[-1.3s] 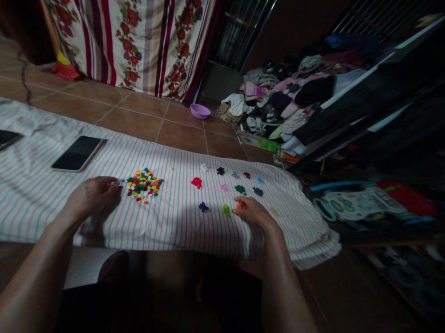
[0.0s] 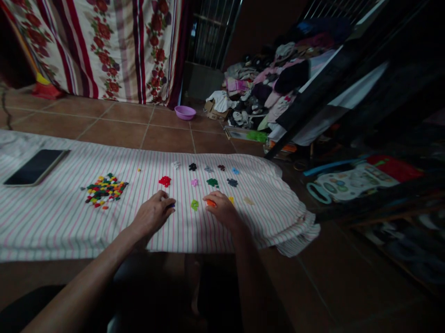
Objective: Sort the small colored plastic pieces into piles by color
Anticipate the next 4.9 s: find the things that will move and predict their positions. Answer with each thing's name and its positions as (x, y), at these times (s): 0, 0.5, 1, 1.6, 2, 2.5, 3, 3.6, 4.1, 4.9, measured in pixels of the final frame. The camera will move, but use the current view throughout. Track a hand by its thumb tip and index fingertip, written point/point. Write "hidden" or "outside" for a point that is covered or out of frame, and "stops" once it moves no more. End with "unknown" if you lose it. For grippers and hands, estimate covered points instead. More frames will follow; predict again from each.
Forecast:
left hand: (172, 208)/(174, 203) (169, 205)/(170, 201) (169, 205)/(171, 202) (170, 207)/(171, 201) (187, 209)/(187, 201) (198, 208)/(198, 208) (193, 207)/(195, 204) (194, 206)/(195, 202) (195, 209)/(199, 203) (196, 207)/(197, 205)

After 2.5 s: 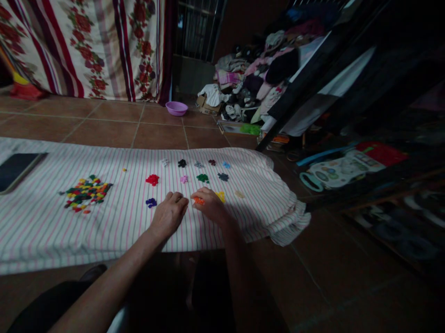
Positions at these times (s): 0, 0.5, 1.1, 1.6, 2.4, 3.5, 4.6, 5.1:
left hand: (187, 204)/(187, 205) (182, 204)/(184, 201) (183, 203)/(184, 199) (184, 206)/(188, 199) (184, 204)/(186, 202) (184, 206)/(189, 202) (174, 210)/(184, 205) (100, 191)/(110, 189)
right hand: (195, 203)/(189, 200) (196, 205)/(191, 199) (194, 204)/(192, 199) (205, 200)/(194, 196) (202, 197)/(194, 196) (201, 196)/(190, 196) (192, 194)/(178, 192) (158, 202)/(143, 204)

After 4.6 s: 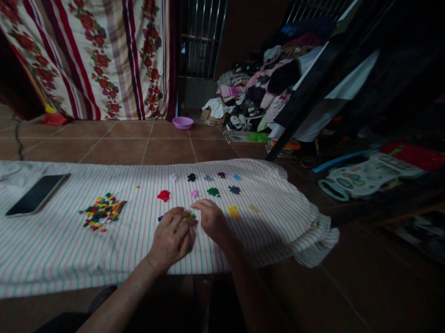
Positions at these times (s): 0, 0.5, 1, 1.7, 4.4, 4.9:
small dark gray plastic piece: hidden hidden hidden (127, 200) hidden (234, 191)
left hand: (186, 229)/(196, 223) (116, 210)/(125, 208) unknown
right hand: (203, 210)/(189, 208) (170, 220)/(155, 222) (134, 224)/(119, 225) (131, 204)/(126, 198) unknown

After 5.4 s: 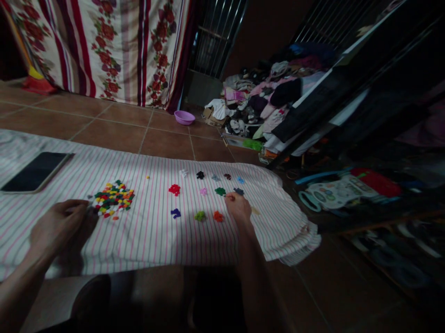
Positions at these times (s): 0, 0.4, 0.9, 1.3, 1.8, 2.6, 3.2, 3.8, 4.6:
right hand: (229, 199)/(226, 196) (232, 197)/(229, 194) (230, 194)/(227, 190) (208, 189)/(207, 186) (141, 204)/(134, 203) (139, 195)/(135, 191) (140, 195)/(138, 194) (144, 194)/(143, 192) (139, 197)/(136, 197)

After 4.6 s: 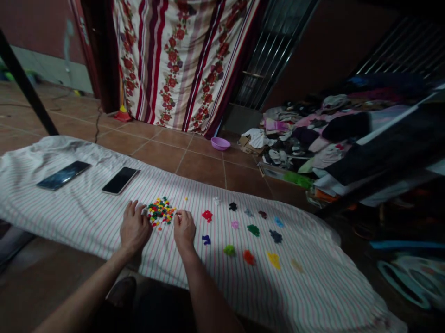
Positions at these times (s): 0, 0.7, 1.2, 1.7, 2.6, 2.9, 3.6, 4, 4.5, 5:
small light blue plastic piece: (175, 214) (173, 216) (249, 207) (270, 215) (270, 216) (280, 222) hidden hidden hidden hidden
right hand: (178, 216)/(175, 215) (175, 219)/(174, 215) (248, 209)/(246, 207) (270, 216)/(267, 214) (274, 219)/(268, 214) (284, 224)/(277, 218) (190, 214)/(185, 212) (173, 221)/(168, 222) (171, 224)/(168, 221) (177, 223)/(171, 220)

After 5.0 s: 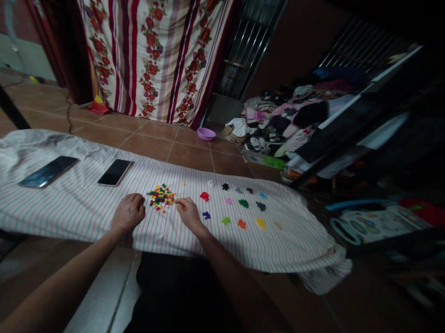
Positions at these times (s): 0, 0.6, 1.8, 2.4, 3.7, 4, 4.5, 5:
small dark green plastic piece: (175, 201) (197, 197) (244, 200) (247, 200) hidden hidden hidden hidden
right hand: (179, 205)/(173, 203) (199, 201)/(194, 199) (248, 202)/(242, 201) (251, 202)/(243, 199) (178, 193)/(172, 193) (173, 190)/(168, 191) (173, 191)/(169, 193) (174, 188)/(169, 187)

